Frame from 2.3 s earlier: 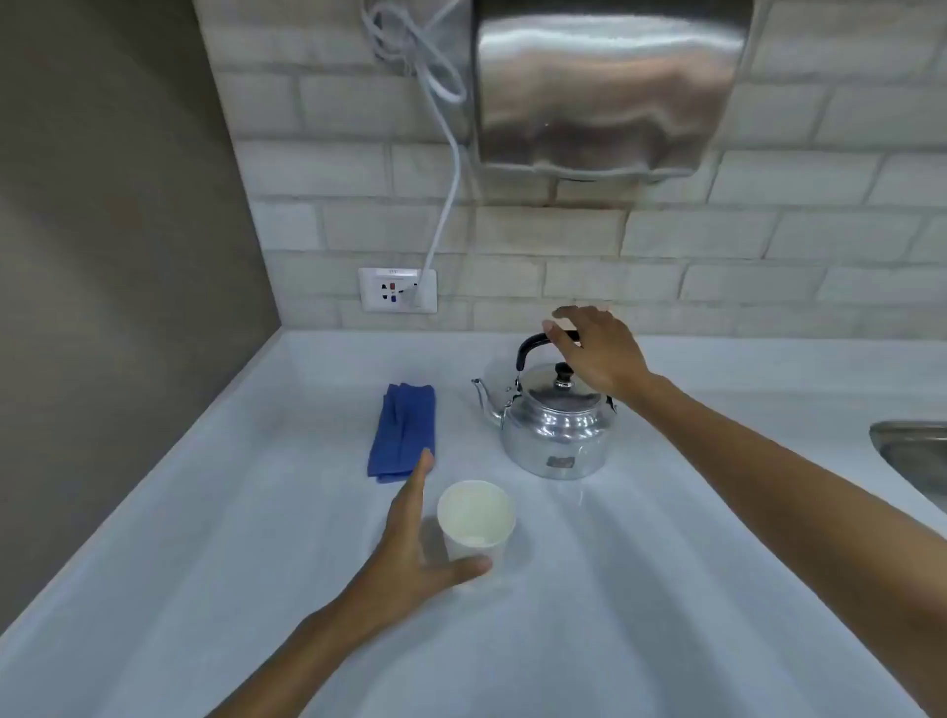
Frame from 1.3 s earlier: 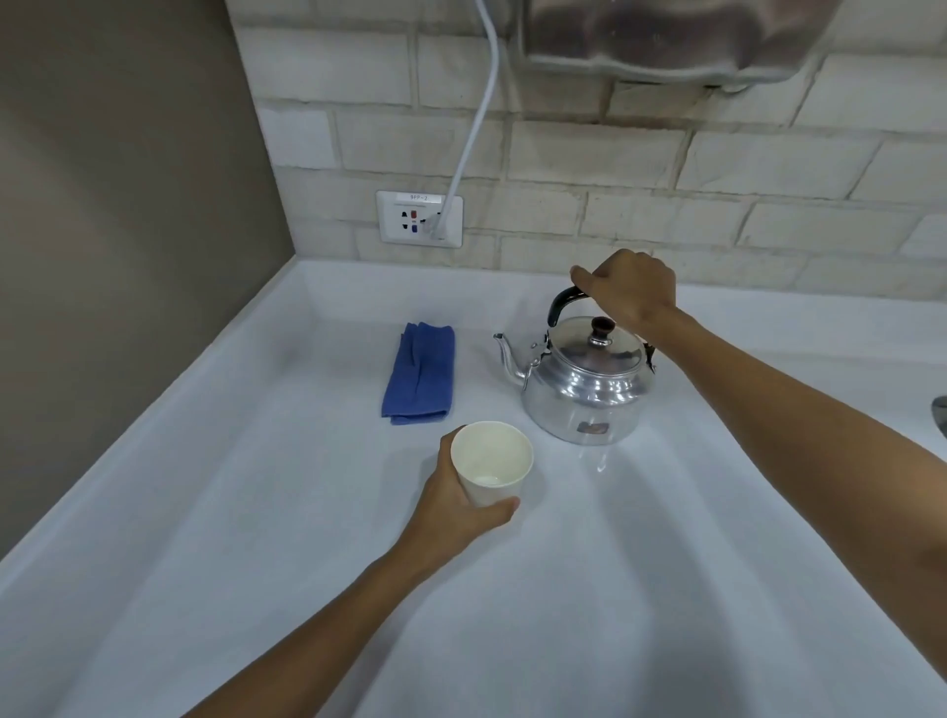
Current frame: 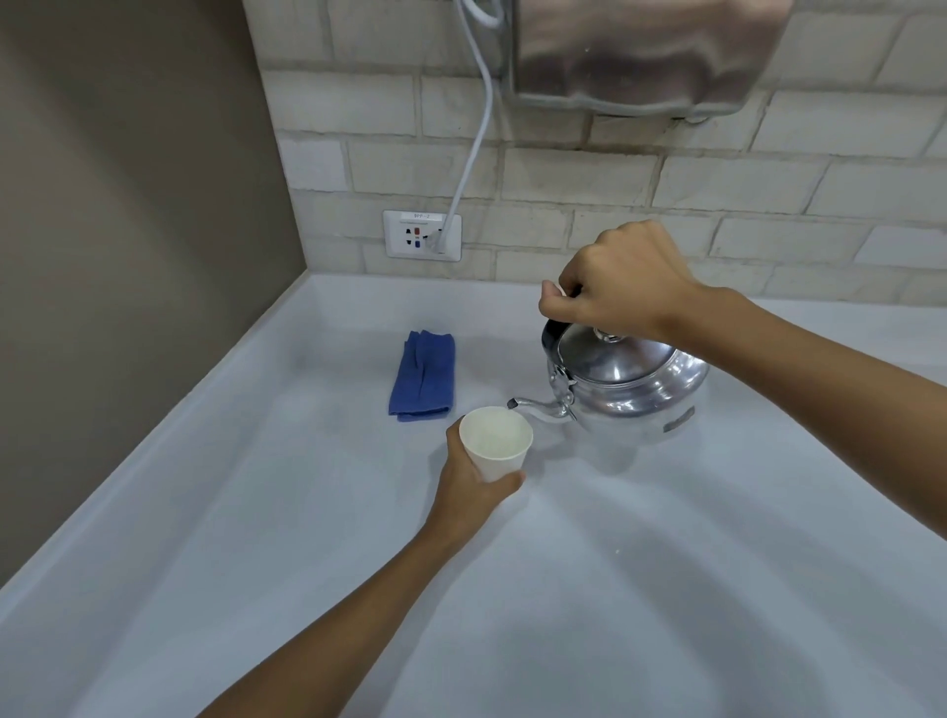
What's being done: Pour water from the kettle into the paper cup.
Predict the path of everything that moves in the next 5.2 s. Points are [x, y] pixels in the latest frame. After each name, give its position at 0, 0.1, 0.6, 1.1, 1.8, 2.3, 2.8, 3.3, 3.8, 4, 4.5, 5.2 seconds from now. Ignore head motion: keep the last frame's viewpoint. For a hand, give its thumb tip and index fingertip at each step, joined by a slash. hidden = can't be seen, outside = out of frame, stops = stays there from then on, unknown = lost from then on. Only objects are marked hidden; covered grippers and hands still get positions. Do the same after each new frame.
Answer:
silver kettle with black handle: [627, 382] [628, 381] [635, 369] [640, 365] [654, 358] [659, 353] [666, 348] [666, 345] [665, 345] [663, 347] [650, 359] [581, 373]
right hand: [554, 282]/[607, 297] [553, 280]/[606, 294] [550, 273]/[607, 286] [553, 271]/[610, 282] [566, 266]/[622, 276] [568, 261]/[626, 267] [575, 256]/[630, 266] [574, 252]/[629, 261] [575, 252]/[629, 260] [575, 254]/[628, 264] [574, 259]/[631, 273] [584, 272]/[611, 289]

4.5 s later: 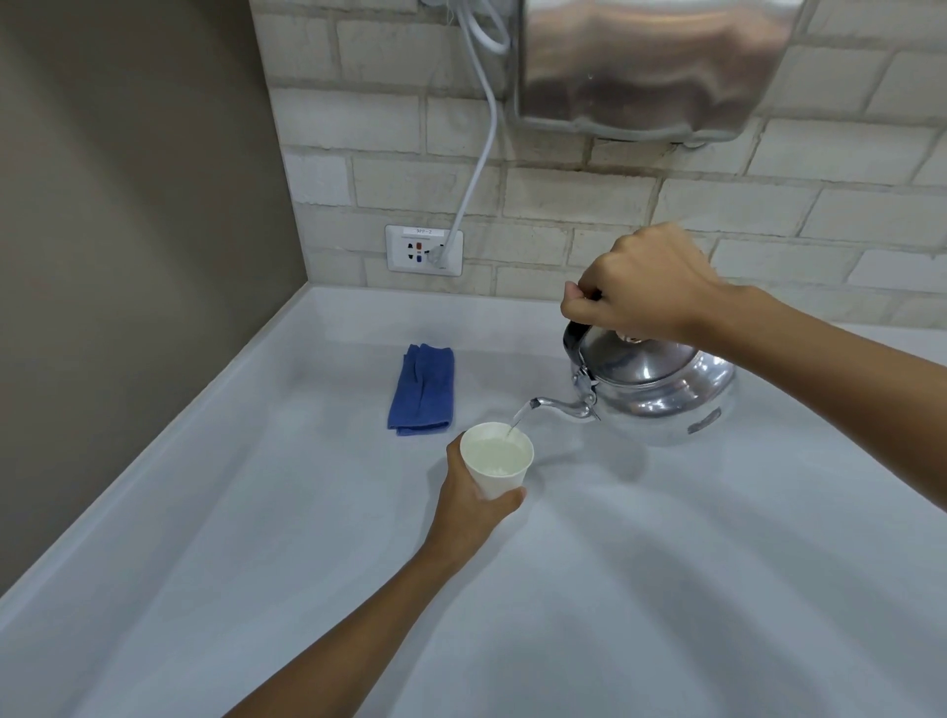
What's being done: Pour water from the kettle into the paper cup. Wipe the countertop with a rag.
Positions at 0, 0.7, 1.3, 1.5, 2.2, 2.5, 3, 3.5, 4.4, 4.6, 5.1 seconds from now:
silver kettle with black handle: [651, 379] [581, 390] [573, 375] stops
folded blue rag: [423, 389] [423, 389] [423, 389] [423, 389] [430, 392] [463, 396] [450, 411] [377, 491] [403, 559] [395, 626] [472, 644]
left hand: [526, 493]/[479, 434] [525, 495]/[479, 434] [511, 515]/[464, 434] [434, 515]/[410, 443] [445, 375]/[431, 356] [480, 390]/[480, 373] [462, 398]/[461, 371] [387, 476]/[389, 436] [416, 536]/[401, 496] [407, 603]/[407, 547] [492, 628]/[480, 580]
right hand: [578, 279]/[634, 294] [585, 290]/[612, 307] [563, 275]/[579, 279] [575, 375]/[595, 349] [558, 477]/[587, 441] stops

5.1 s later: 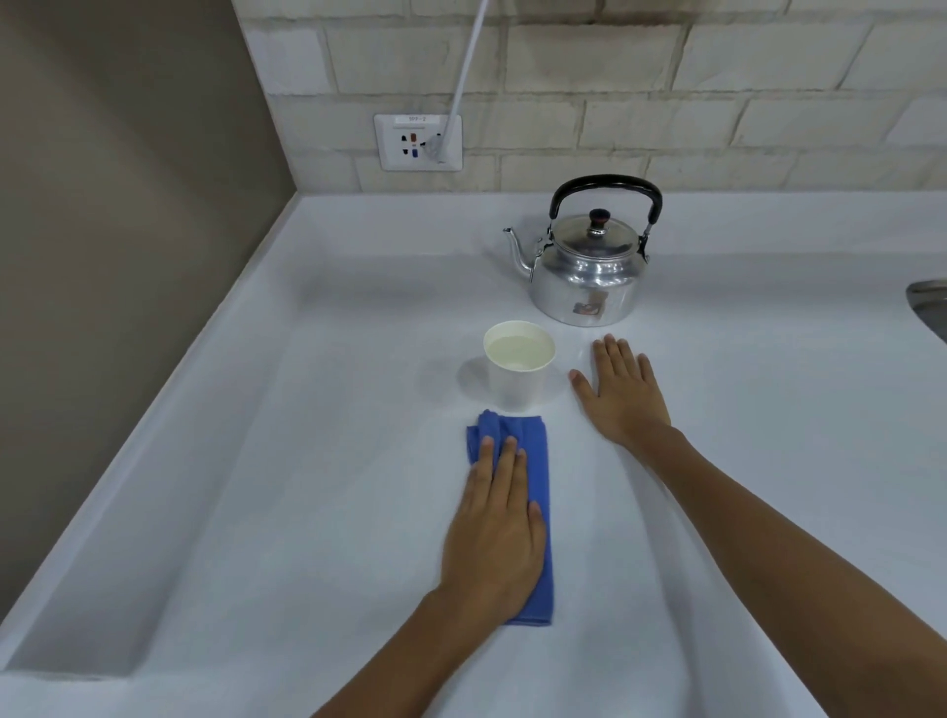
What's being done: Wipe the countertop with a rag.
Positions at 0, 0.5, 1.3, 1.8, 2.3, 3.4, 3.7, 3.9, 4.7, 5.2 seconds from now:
folded blue rag: [511, 518] [550, 515] [553, 509] [632, 456] [619, 406] [653, 410] [690, 424] [670, 438] [592, 495] [605, 499]
left hand: [528, 503]/[512, 466] [567, 496]/[542, 445] [450, 436]/[427, 393] [453, 434]/[426, 394] [454, 437]/[430, 398] [458, 434]/[431, 401] [457, 437]/[429, 394] [452, 440]/[428, 395] unknown
right hand: [576, 373]/[602, 340] [577, 372]/[603, 340] [518, 485]/[541, 431] [586, 438]/[606, 389] [584, 382]/[594, 345] [626, 393]/[630, 352] [669, 402]/[668, 364] [642, 416]/[653, 373] [556, 464]/[570, 414] [652, 402]/[665, 369]

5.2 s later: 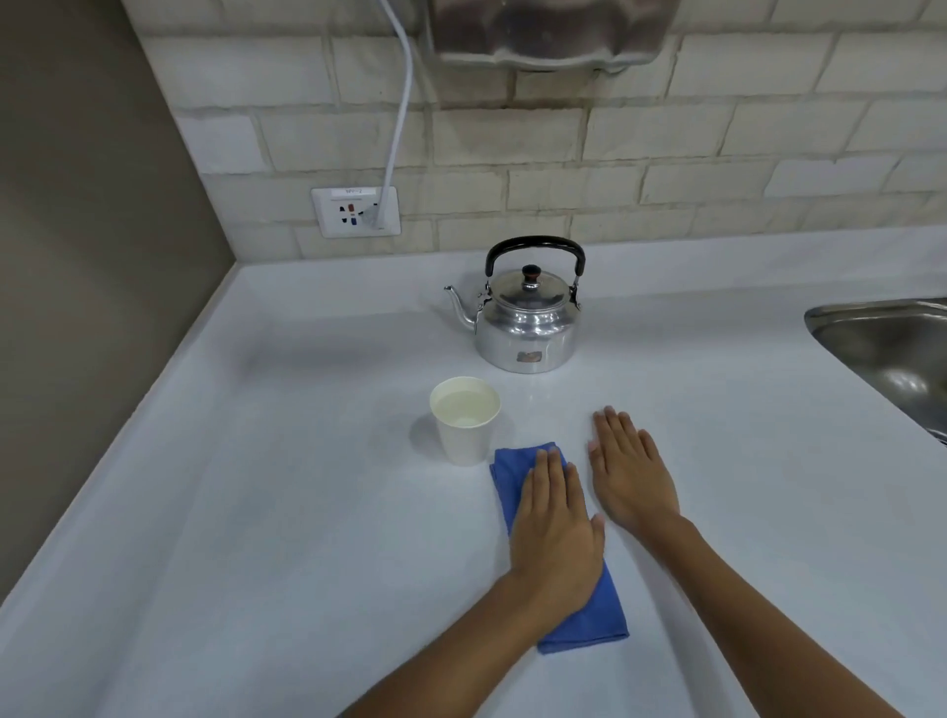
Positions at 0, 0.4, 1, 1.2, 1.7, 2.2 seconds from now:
folded blue rag: [559, 548] [536, 559] [374, 536] [409, 468] [377, 435] [411, 368]
left hand: [598, 510]/[567, 456] [576, 547]/[548, 502] [395, 487]/[367, 444] [421, 427]/[400, 396] [396, 404]/[384, 371] [427, 345]/[417, 321]
right hand: [597, 442]/[606, 408] [596, 444]/[603, 410] [596, 448]/[604, 412] [594, 446]/[601, 408] [569, 437]/[570, 401] [563, 437]/[567, 395]

